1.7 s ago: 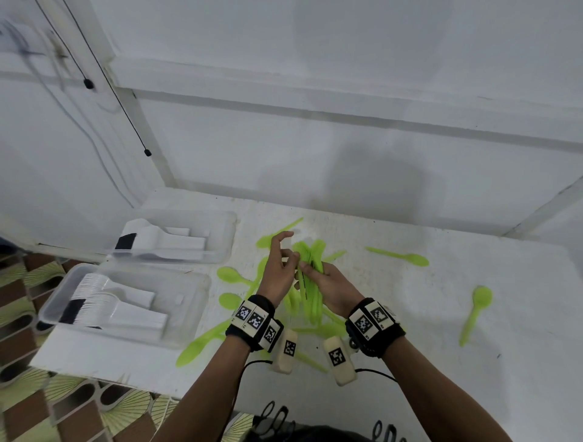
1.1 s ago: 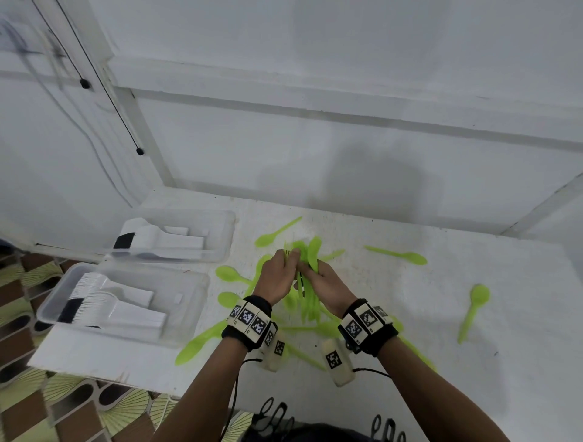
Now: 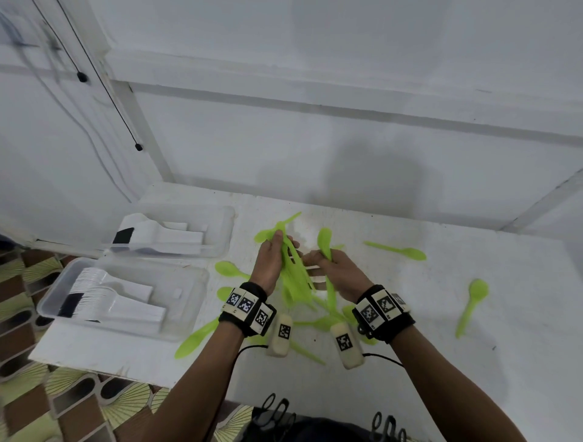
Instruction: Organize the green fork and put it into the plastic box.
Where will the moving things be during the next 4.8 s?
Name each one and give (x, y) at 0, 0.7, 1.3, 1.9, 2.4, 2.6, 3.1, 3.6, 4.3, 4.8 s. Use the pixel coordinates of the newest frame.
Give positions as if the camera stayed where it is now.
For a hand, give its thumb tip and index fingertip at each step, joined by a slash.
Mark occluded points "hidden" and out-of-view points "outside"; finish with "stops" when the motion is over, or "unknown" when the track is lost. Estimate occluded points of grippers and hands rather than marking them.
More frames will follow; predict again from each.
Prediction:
bunch of green plastic forks: (293, 269) (299, 285) (301, 284) (314, 280) (335, 298) (342, 299) (337, 282) (307, 292) (205, 243) (178, 202)
left hand: (279, 231)/(296, 245) (299, 245)/(305, 264) (303, 247)/(303, 264) (309, 240)/(309, 251) (324, 250)/(321, 262) (341, 249)/(336, 265) (335, 257)/(340, 265) (291, 264)/(286, 259) (184, 228)/(205, 230) (157, 248)/(148, 206)
right hand: (311, 252)/(303, 261) (321, 250)/(313, 260) (316, 258)/(308, 263) (321, 249)/(316, 259) (340, 268)/(348, 275) (350, 272)/(348, 272) (350, 303)/(349, 270) (314, 294)/(312, 278) (189, 258)/(197, 233) (172, 215)/(181, 199)

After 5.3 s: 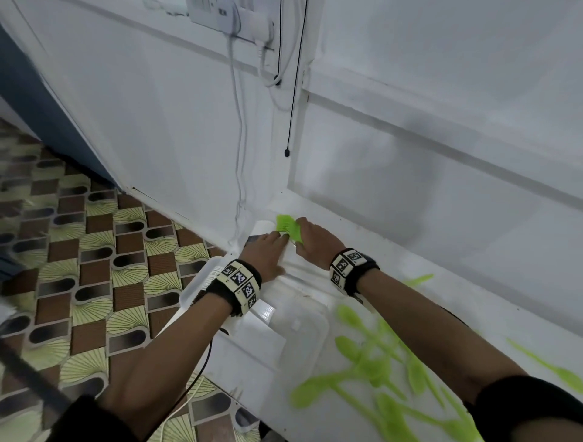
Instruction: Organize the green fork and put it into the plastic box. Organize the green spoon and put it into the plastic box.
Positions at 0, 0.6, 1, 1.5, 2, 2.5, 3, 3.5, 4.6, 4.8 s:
bunch of green plastic forks: (289, 227) (290, 233) (302, 241) (309, 244) stops
bunch of green plastic spoons: hidden hidden hidden hidden hidden hidden hidden (384, 377) (375, 379) (391, 354)
left hand: (284, 271)/(286, 235) (280, 264)/(287, 236) (284, 273)/(289, 244) (336, 315)/(342, 299) (353, 396)/(352, 376) (343, 395)/(344, 381) (387, 388)/(375, 376) (359, 396)/(379, 361) (357, 396)/(355, 390) (372, 370)/(358, 379)
right hand: (299, 244)/(302, 229) (309, 245)/(305, 244) (335, 258)/(325, 257) (352, 389)/(347, 383) (412, 402)/(412, 403) (460, 396)/(448, 390) (449, 391)/(449, 394) (417, 431)/(416, 407) outside/(420, 441) (436, 439)/(434, 425)

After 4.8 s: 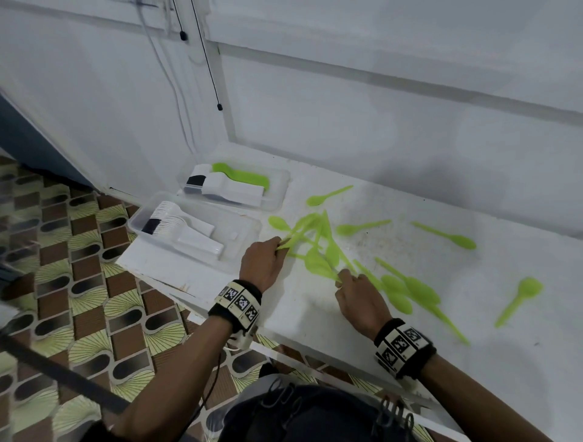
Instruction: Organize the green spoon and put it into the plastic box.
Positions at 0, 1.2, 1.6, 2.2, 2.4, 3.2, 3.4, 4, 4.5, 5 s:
bunch of green plastic spoons: (299, 232) (276, 217) (262, 224) (272, 238) (283, 245) (296, 247) (292, 239) (289, 229) (340, 269) (336, 277)
bunch of green plastic spoons: (322, 264) (302, 245) (299, 220) (290, 214) (286, 221) (321, 185) (322, 184) (331, 226) (347, 228) (358, 222)
left hand: (285, 247)/(275, 256) (273, 238)/(273, 251) (267, 234)/(280, 236) (284, 243)/(268, 265) (287, 251)/(278, 257) (288, 261)/(277, 242) (289, 256)/(271, 238) (300, 238)/(284, 252) (342, 277)/(328, 269) (325, 279)/(330, 263)
right hand: (340, 288)/(341, 282) (324, 239)/(316, 237) (318, 224)/(322, 228) (294, 224)/(302, 222) (295, 235)/(304, 232) (332, 197)/(335, 187) (331, 194)/(338, 187) (344, 231)/(335, 214) (360, 237)/(361, 229) (363, 242)/(364, 241)

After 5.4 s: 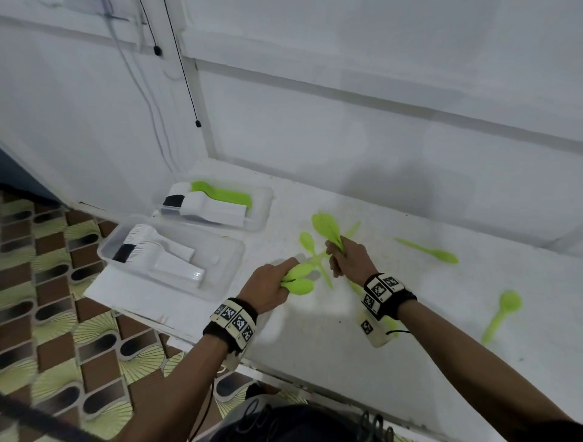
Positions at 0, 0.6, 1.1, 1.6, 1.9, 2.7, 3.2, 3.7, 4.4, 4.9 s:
bunch of green plastic spoons: (297, 278) (285, 237) (336, 242) (338, 229) (354, 222) (340, 236) (398, 291) (396, 276) (394, 291) (405, 283)
bunch of green plastic spoons: (330, 232) (319, 237) (390, 247) (375, 253) (384, 257) (350, 296) (436, 326) (457, 305) (422, 356) (526, 303)
left hand: (287, 288)/(298, 270) (298, 243)/(284, 260) (346, 257)/(325, 248) (342, 243)/(339, 250) (363, 229)/(361, 237) (353, 247)/(339, 256) (392, 302)/(384, 284) (393, 282)/(382, 274) (392, 307)/(395, 289) (409, 305)/(398, 285)
right hand: (328, 243)/(331, 253) (322, 252)/(331, 256) (380, 257)/(387, 267) (366, 264)/(376, 264) (372, 268)/(375, 278) (363, 308)/(374, 296) (435, 352)/(445, 340) (433, 311)/(443, 322) (428, 375)/(432, 352) (496, 311)/(515, 324)

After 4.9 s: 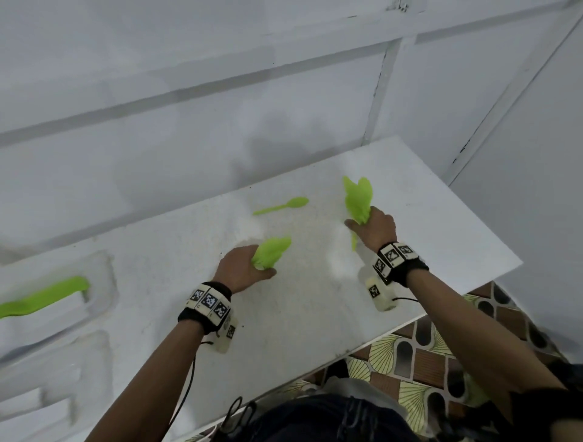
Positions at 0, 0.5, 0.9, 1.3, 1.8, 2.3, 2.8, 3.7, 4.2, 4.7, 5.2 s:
bunch of green plastic spoons: (270, 253) (253, 201) (273, 165) (234, 171) (224, 222) (185, 251) (177, 279) (190, 269) (193, 266) (166, 263) (172, 265)
bunch of green plastic spoons: (359, 201) (361, 186) (349, 184) (291, 184) (287, 185) (227, 219) (190, 239) (218, 236) (212, 243) (215, 238) (210, 246)
green plastic spoon: (283, 206) (283, 206) (283, 206) (275, 209) (269, 199) (228, 256) hidden hidden hidden hidden hidden
left hand: (279, 271)/(269, 257) (278, 215)/(277, 215) (292, 180)/(285, 186) (257, 185)/(260, 189) (240, 221)/(242, 235) (202, 252)/(205, 264) (193, 271)/(207, 271) (209, 267)/(213, 272) (211, 271)/(216, 279) (182, 252)/(192, 258) (192, 257)/(199, 258)
right hand: (346, 222)/(364, 221) (355, 204)/(365, 204) (348, 204)/(352, 196) (293, 205)/(300, 191) (289, 205)/(296, 202) (240, 245)/(243, 241) (196, 268)/(198, 259) (205, 252)/(212, 258) (203, 259)/(213, 268) (205, 249)/(203, 263) (198, 257)/(209, 277)

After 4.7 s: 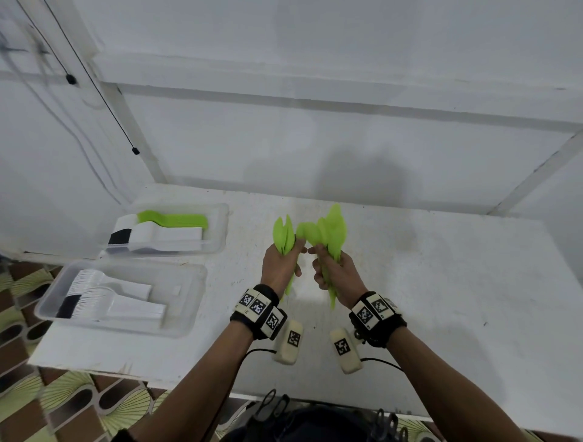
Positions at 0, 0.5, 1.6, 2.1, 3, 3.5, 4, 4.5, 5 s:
bunch of green plastic spoons: (284, 240) (287, 244) (275, 248) (271, 244) (275, 248) (279, 244) (268, 248) (283, 251) (290, 253)
bunch of green plastic spoons: (332, 239) (324, 243) (303, 243) (310, 251) (309, 251) (317, 258) (316, 274) (316, 248) (323, 238)
left hand: (302, 237)/(306, 246) (306, 245)/(310, 248) (292, 250)/(294, 258) (286, 238)/(288, 246) (290, 250)/(291, 248) (296, 244)/(300, 236) (280, 240)/(275, 242) (298, 250)/(297, 249) (306, 255)/(304, 246)
right hand: (320, 244)/(310, 255) (312, 248)/(309, 269) (301, 259)/(301, 273) (300, 257)/(304, 272) (304, 263)/(301, 268) (303, 256)/(301, 279) (312, 260)/(307, 270) (309, 245)/(310, 257) (314, 242)/(312, 258)

